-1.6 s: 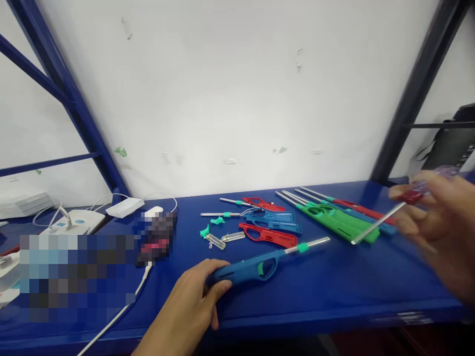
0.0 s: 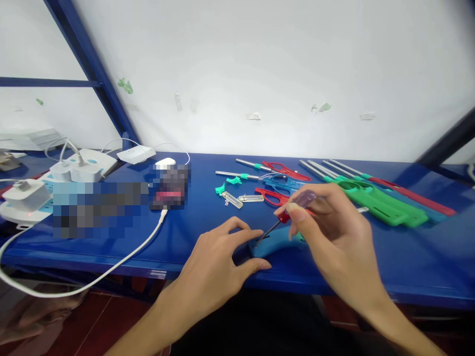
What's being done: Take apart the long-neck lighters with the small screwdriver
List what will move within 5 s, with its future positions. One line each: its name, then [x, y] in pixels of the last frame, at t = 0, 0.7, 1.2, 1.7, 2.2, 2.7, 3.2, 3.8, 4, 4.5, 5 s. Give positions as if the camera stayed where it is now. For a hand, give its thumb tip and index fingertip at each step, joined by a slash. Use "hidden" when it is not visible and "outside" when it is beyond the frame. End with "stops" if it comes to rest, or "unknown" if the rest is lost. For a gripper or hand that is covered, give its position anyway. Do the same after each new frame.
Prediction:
blue long-neck lighter: [284, 238] [282, 239] [281, 240] [270, 246] [278, 241] [276, 241] [273, 245] [282, 236] [277, 241] [292, 236] [291, 235]
small purple and red screwdriver: [284, 218] [277, 218] [271, 219] [279, 217] [278, 217] [273, 217] [277, 218] [270, 221] [286, 212] [277, 209] [286, 218]
left hand: [269, 264]/[264, 235] [268, 263]/[263, 234] [267, 261]/[264, 235] [268, 259]/[264, 234] [268, 262]/[263, 234] [269, 263]/[265, 236] [268, 263]/[266, 237] [266, 260]/[265, 240] [267, 260]/[263, 234] [255, 246]/[256, 247] [250, 237]/[251, 245]
right hand: [287, 208]/[292, 206] [281, 216]/[285, 183] [275, 215]/[263, 203] [272, 217]/[267, 205] [275, 213]/[268, 191] [272, 216]/[266, 189] [272, 221]/[268, 207] [267, 237]/[270, 229] [281, 215]/[284, 206] [280, 199]/[288, 199] [297, 238]/[289, 218]

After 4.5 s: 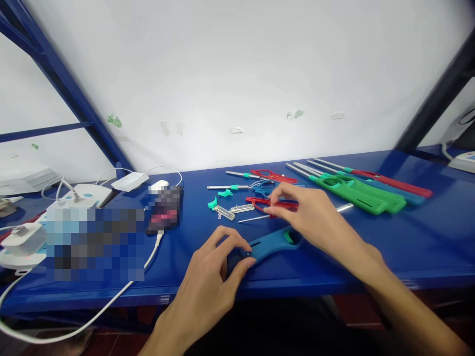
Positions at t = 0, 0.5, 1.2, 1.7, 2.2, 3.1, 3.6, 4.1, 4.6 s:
blue long-neck lighter: [282, 240] [281, 239] [270, 240] [269, 240] [265, 239] [282, 242] [286, 238] [280, 241] [279, 242]
small purple and red screwdriver: [266, 217] [274, 224] [257, 231] [257, 231] [258, 232] [266, 211] [289, 199] [274, 210] [272, 216]
left hand: [249, 256]/[251, 256] [244, 248]/[246, 255] [234, 241]/[238, 247] [234, 240]/[237, 248] [247, 247]/[245, 238] [254, 257]/[256, 242] [253, 256]/[255, 238] stops
right hand: [267, 206]/[274, 205] [286, 242]/[278, 223] [278, 247]/[268, 233] [275, 248]/[266, 232] [270, 241]/[264, 232] [273, 209]/[275, 212] [288, 181]/[291, 191] [267, 192]/[272, 211] [265, 201]/[271, 222]

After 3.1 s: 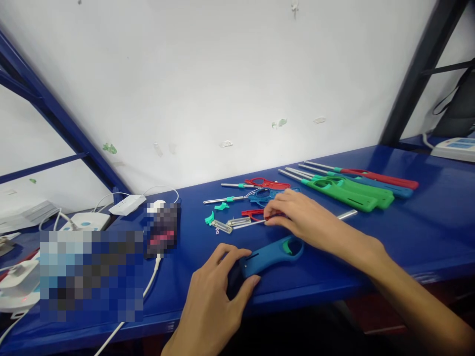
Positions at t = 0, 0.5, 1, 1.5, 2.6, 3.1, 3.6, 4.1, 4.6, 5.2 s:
blue long-neck lighter: [279, 252] [282, 247] [277, 251] [276, 252] [276, 249] [262, 259] [270, 254] [281, 252] [271, 255] [260, 252]
small purple and red screwdriver: [261, 222] [276, 210] [263, 222] [261, 229] [245, 250] [246, 238] [248, 237] [269, 198] [256, 226] [250, 225]
green nozzle collar: hidden hidden [330, 220] [328, 222] [330, 223] [330, 223] [330, 221] hidden hidden [332, 232]
left hand: [253, 271]/[253, 255] [252, 269]/[253, 251] [252, 270]/[253, 251] [252, 270]/[253, 251] [250, 268]/[253, 251] [250, 270]/[251, 253] [247, 267]/[248, 256] [243, 263]/[247, 270] [241, 259]/[243, 266] [233, 261]/[238, 262]
right hand: [268, 218]/[270, 221] [271, 194]/[277, 203] [254, 206]/[262, 224] [252, 216]/[261, 235] [242, 254]/[224, 254] [247, 237]/[229, 238] [252, 230]/[235, 233] [267, 205]/[258, 192] [256, 242]/[251, 232] [252, 269]/[253, 254]

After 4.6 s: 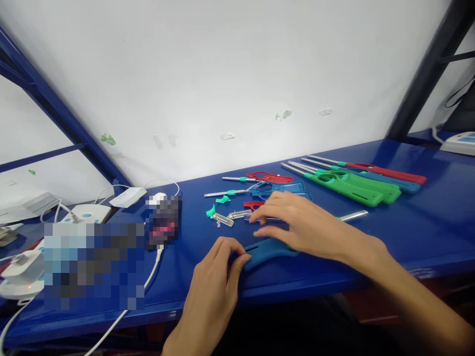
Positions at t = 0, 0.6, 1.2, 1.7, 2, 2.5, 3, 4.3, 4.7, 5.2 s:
blue long-neck lighter: [273, 248] [261, 246] [260, 245] [250, 243] [250, 245] [247, 246] [246, 244] [252, 234] [244, 238] [234, 234]
small purple and red screwdriver: [258, 220] [271, 217] stops
green nozzle collar: hidden [335, 226] [336, 227] [334, 230] [331, 226] [330, 224] [333, 227] [327, 207] [318, 219] [326, 209]
left hand: [242, 252]/[244, 259] [234, 254]/[239, 255] [230, 252]/[233, 256] [228, 239]/[225, 252] [229, 247]/[232, 245] [222, 229]/[221, 245] [225, 203]/[227, 208] [235, 244]/[240, 231] [225, 242]/[229, 231] [218, 240]/[223, 228]
right hand: [257, 236]/[252, 226] [253, 262]/[254, 247] [251, 261]/[253, 246] [247, 260]/[249, 239] [246, 260]/[250, 243] [246, 261]/[248, 242] [245, 260]/[247, 240] [323, 208]/[316, 208] [317, 221]/[308, 211] [326, 210]/[321, 209]

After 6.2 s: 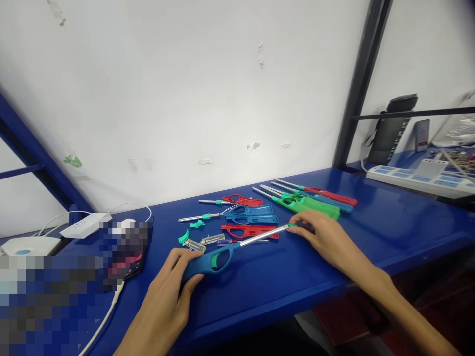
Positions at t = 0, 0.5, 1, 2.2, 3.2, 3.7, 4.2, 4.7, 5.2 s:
blue long-neck lighter: [217, 260] [216, 259] [216, 265] [232, 277] [235, 275] [242, 280] stops
green nozzle collar: [292, 226] [290, 227] [293, 238] [263, 266] [269, 265] [275, 267] [277, 263] [280, 266] hidden
clear lighter fuel tank: hidden hidden hidden hidden hidden [207, 289] [215, 294] [216, 291] [218, 285]
left hand: [198, 269]/[203, 257] [198, 269]/[203, 257] [201, 275]/[209, 261] [206, 285]/[217, 269] [207, 282]/[218, 265] [215, 293]/[228, 284] [209, 296]/[217, 293] [209, 297]/[218, 292] [212, 286]/[224, 278]
right hand: [289, 225]/[291, 226] [288, 229]/[289, 224] [295, 242]/[291, 240] [256, 274]/[251, 266] [258, 270]/[252, 263] [264, 278]/[257, 266] [265, 277]/[261, 261] [265, 276]/[261, 270] [255, 287]/[243, 264]

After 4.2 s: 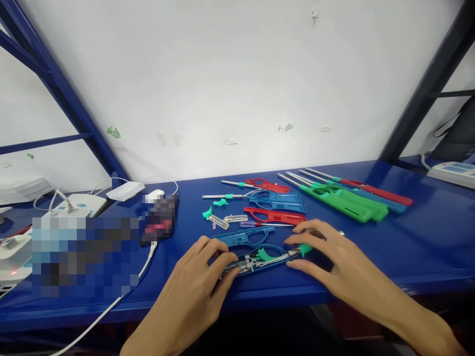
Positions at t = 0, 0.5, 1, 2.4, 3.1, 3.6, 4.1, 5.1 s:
blue long-neck lighter: [266, 262] [266, 260] [268, 259] [259, 259] [258, 254] stops
clear lighter fuel tank: [237, 266] [238, 263] [243, 259] [233, 251] [250, 266] [251, 270] [249, 271] [196, 235]
left hand: [234, 266]/[241, 265] [233, 268]/[240, 264] [238, 258]/[249, 253] [226, 247]/[236, 253] [238, 262]/[252, 270] [240, 267]/[249, 279] [237, 264]/[246, 279] [199, 234]/[204, 225]
right hand: [290, 260]/[285, 245] [290, 259]/[284, 253] [280, 267]/[269, 244] [269, 255]/[256, 259] [263, 271]/[260, 271] [273, 268]/[262, 276] [275, 267]/[265, 277] [229, 200]/[231, 204]

